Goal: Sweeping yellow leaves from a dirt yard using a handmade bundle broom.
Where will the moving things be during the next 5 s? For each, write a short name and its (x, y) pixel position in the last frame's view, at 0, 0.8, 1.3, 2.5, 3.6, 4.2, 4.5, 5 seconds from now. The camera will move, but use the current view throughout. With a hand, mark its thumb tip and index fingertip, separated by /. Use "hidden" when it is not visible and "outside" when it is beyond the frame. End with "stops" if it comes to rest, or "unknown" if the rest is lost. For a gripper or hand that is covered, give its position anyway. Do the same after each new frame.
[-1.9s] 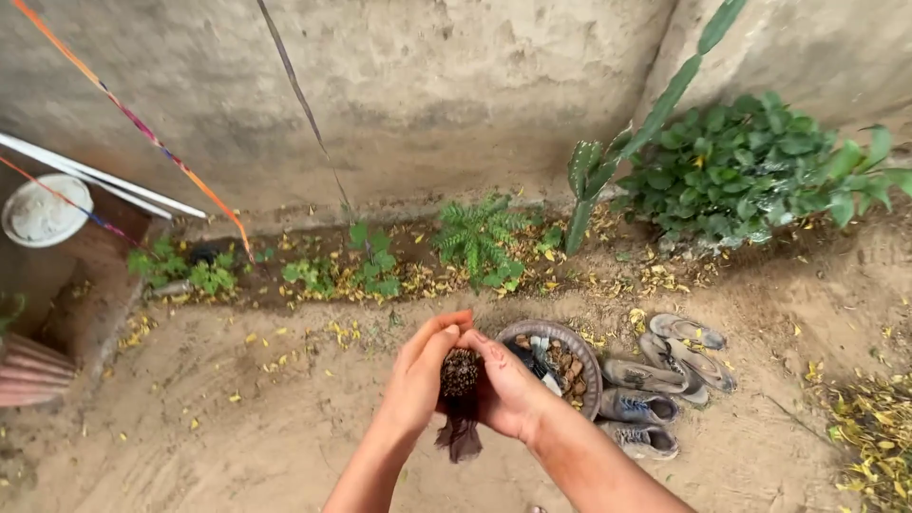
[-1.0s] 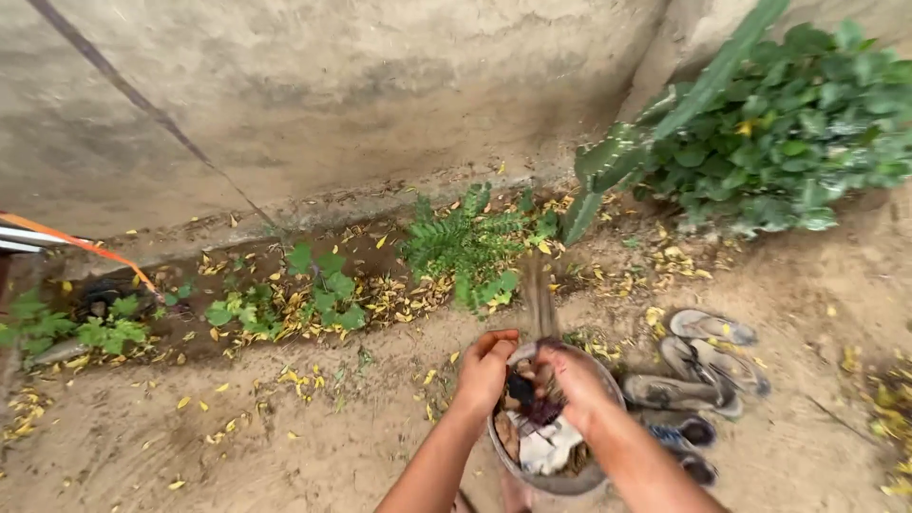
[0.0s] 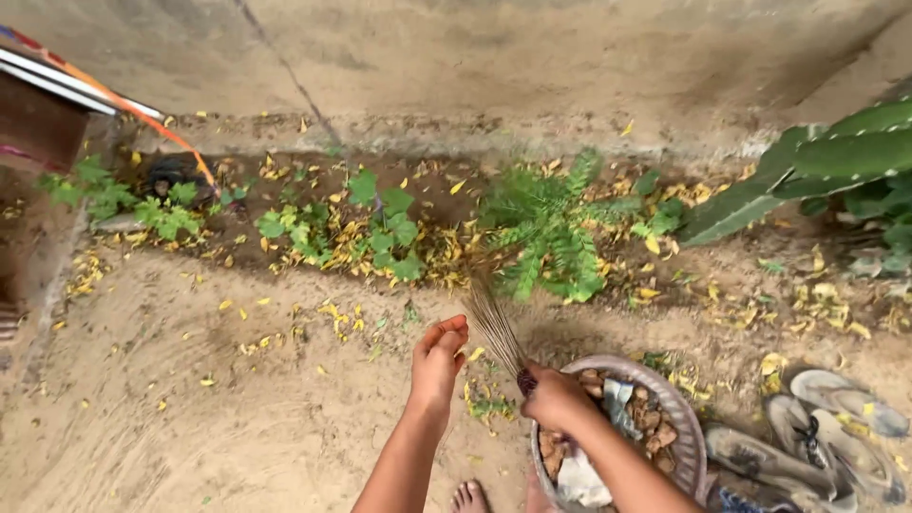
handmade stick broom tied with purple cloth: (506, 346) (523, 302) (504, 335) (490, 435) (422, 443) (401, 449) (412, 443) (437, 447)
left hand: (456, 334)/(463, 319) (429, 348)/(436, 332) (425, 358)/(433, 341) (434, 401)/(446, 384) (348, 449)/(368, 426) (325, 469)/(346, 439) (330, 468)/(349, 440) (302, 468)/(325, 440)
right hand: (527, 399)/(530, 356) (556, 363)/(544, 314) (534, 398)/(527, 347) (493, 510)/(519, 449) (407, 509)/(442, 459) outside/(423, 467) outside/(434, 462) outside/(459, 467)

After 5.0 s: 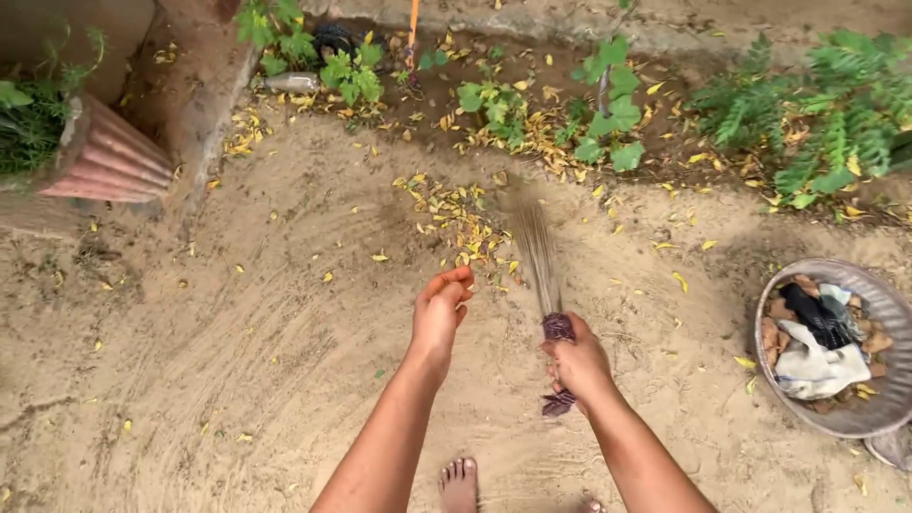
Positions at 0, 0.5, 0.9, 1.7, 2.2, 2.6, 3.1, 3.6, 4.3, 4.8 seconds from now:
handmade stick broom tied with purple cloth: (549, 292) (500, 317) (533, 269) (480, 294) (345, 289) (341, 277) (302, 235) (265, 201) (305, 185) (364, 164)
left hand: (459, 285)/(469, 268) (449, 287)/(457, 272) (447, 297)/(455, 283) (419, 298)/(429, 282) (371, 293)/(373, 296) (358, 301)/(354, 300) (318, 255)/(306, 250) (286, 238)/(270, 224) (313, 228)/(300, 207) (356, 215)/(352, 186)
right hand: (549, 348)/(565, 311) (524, 374)/(533, 321) (561, 323)/(556, 285) (487, 339)/(491, 313) (382, 307)/(385, 283) (375, 265)/(372, 246) (330, 215)/(332, 197) (326, 192)/(325, 181) (381, 200)/(380, 191) (435, 214)/(434, 202)

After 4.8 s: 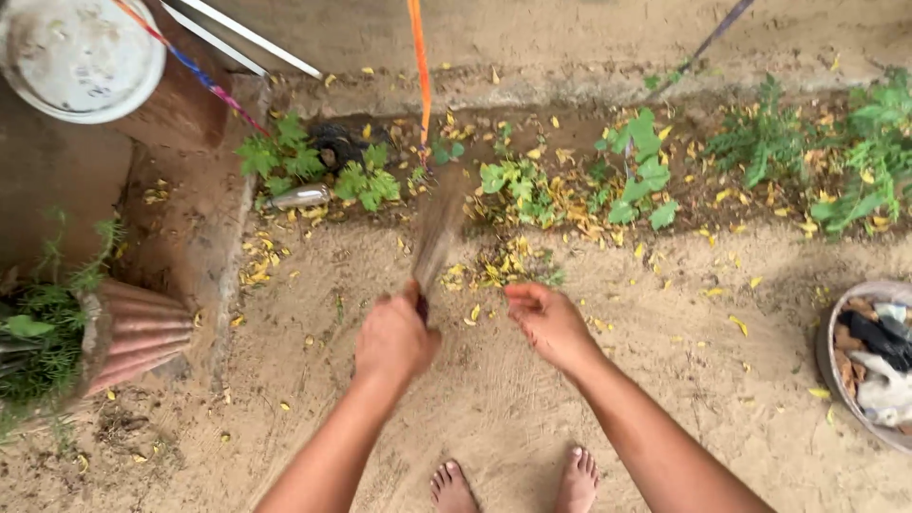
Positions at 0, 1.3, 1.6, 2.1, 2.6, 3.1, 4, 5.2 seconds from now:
handmade stick broom tied with purple cloth: (428, 264) (594, 279) (669, 277) (735, 297) (703, 308) (697, 334) (605, 322) (753, 409)
left hand: (423, 328)/(413, 288) (596, 340)/(559, 317) (631, 307)/(580, 293) (541, 312)/(501, 290) (547, 308)/(511, 286) (538, 308)/(504, 284) (516, 309)/(490, 284) (749, 491)/(851, 446)
right hand: (510, 312)/(505, 294) (585, 304)/(557, 310) (648, 312)/(660, 299) (786, 354)/(753, 295) (758, 355)/(722, 309) (741, 378)/(720, 337) (641, 378)/(637, 352) unknown

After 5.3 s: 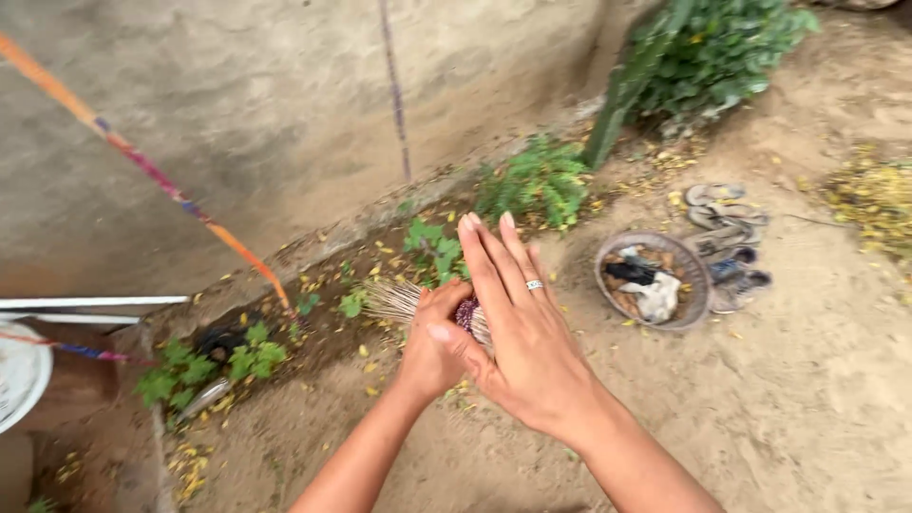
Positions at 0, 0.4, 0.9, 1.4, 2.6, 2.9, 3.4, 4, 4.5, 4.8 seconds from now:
handmade stick broom tied with purple cloth: (435, 305) (580, 314) (878, 327) outside outside outside outside outside outside outside
left hand: (484, 337)/(478, 288) (648, 345)/(639, 293) outside outside outside outside outside outside unknown
right hand: (441, 323)/(480, 215) (641, 307)/(618, 242) outside outside outside outside unknown

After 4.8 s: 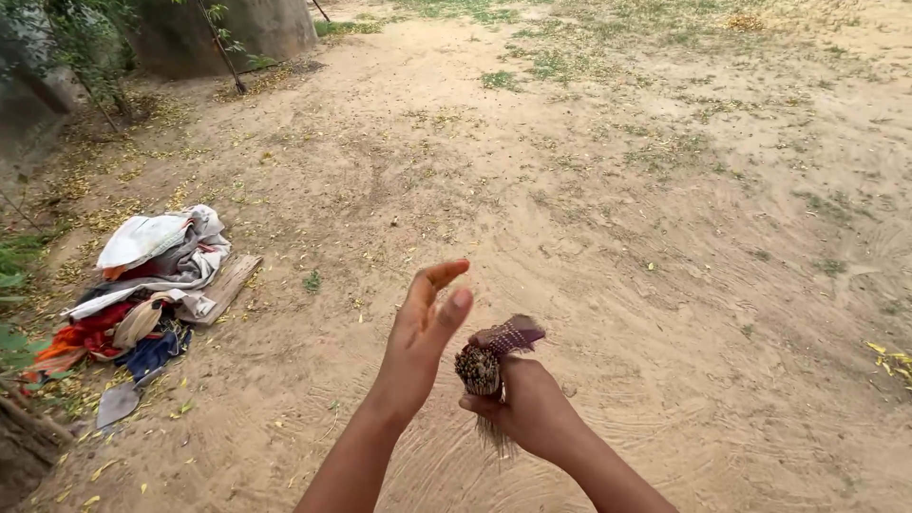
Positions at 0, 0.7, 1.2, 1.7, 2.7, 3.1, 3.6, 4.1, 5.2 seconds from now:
handmade stick broom tied with purple cloth: (487, 378) (504, 174) (418, 150) (400, 107) (357, 80) (359, 94) (370, 167) (381, 212) (357, 204)
left hand: (468, 296)/(468, 266) (512, 172)/(488, 150) (437, 153)/(436, 134) (426, 122)/(430, 106) (384, 84)/(368, 77) (353, 91)/(365, 99) (371, 162)/(375, 167) (386, 203)/(385, 211) (372, 197)/(362, 212)
right hand: (466, 399)/(484, 373) (494, 191)/(497, 173) (445, 87)/(453, 58) (434, 101)/(432, 87) (391, 73)/(387, 69) (360, 85)/(372, 95) (372, 133)/(367, 150) (370, 159)/(372, 176) (347, 162)/(349, 180)

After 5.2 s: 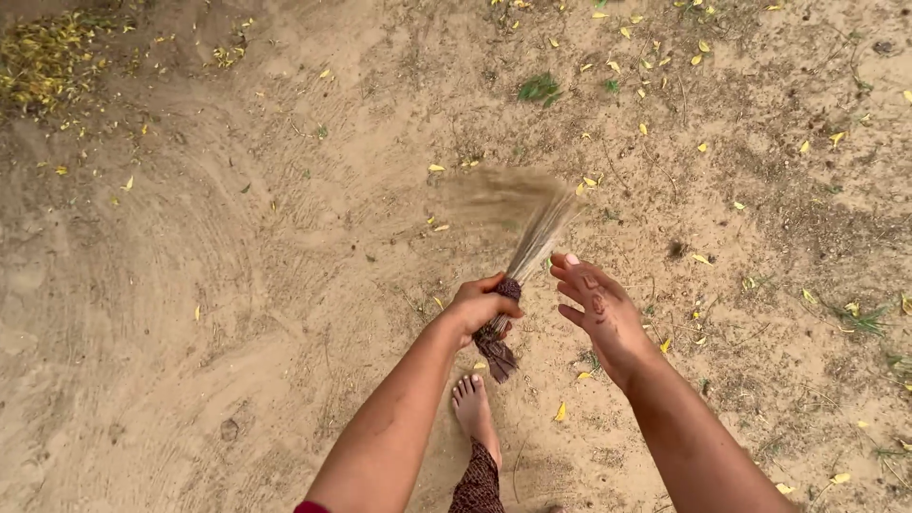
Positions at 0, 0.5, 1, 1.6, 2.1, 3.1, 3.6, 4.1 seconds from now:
handmade stick broom tied with purple cloth: (520, 271) (446, 225) (429, 159) (469, 74) (551, 37) outside outside outside
left hand: (516, 314)/(509, 280) (470, 250)/(463, 244) (454, 189)/(444, 175) (479, 104)/(467, 84) (536, 68)/(528, 53) outside outside (620, 2)/outside
right hand: (573, 265)/(557, 261) (529, 196)/(519, 206) (509, 139)/(501, 154) (546, 47)/(528, 76) outside/(589, 5) outside outside outside

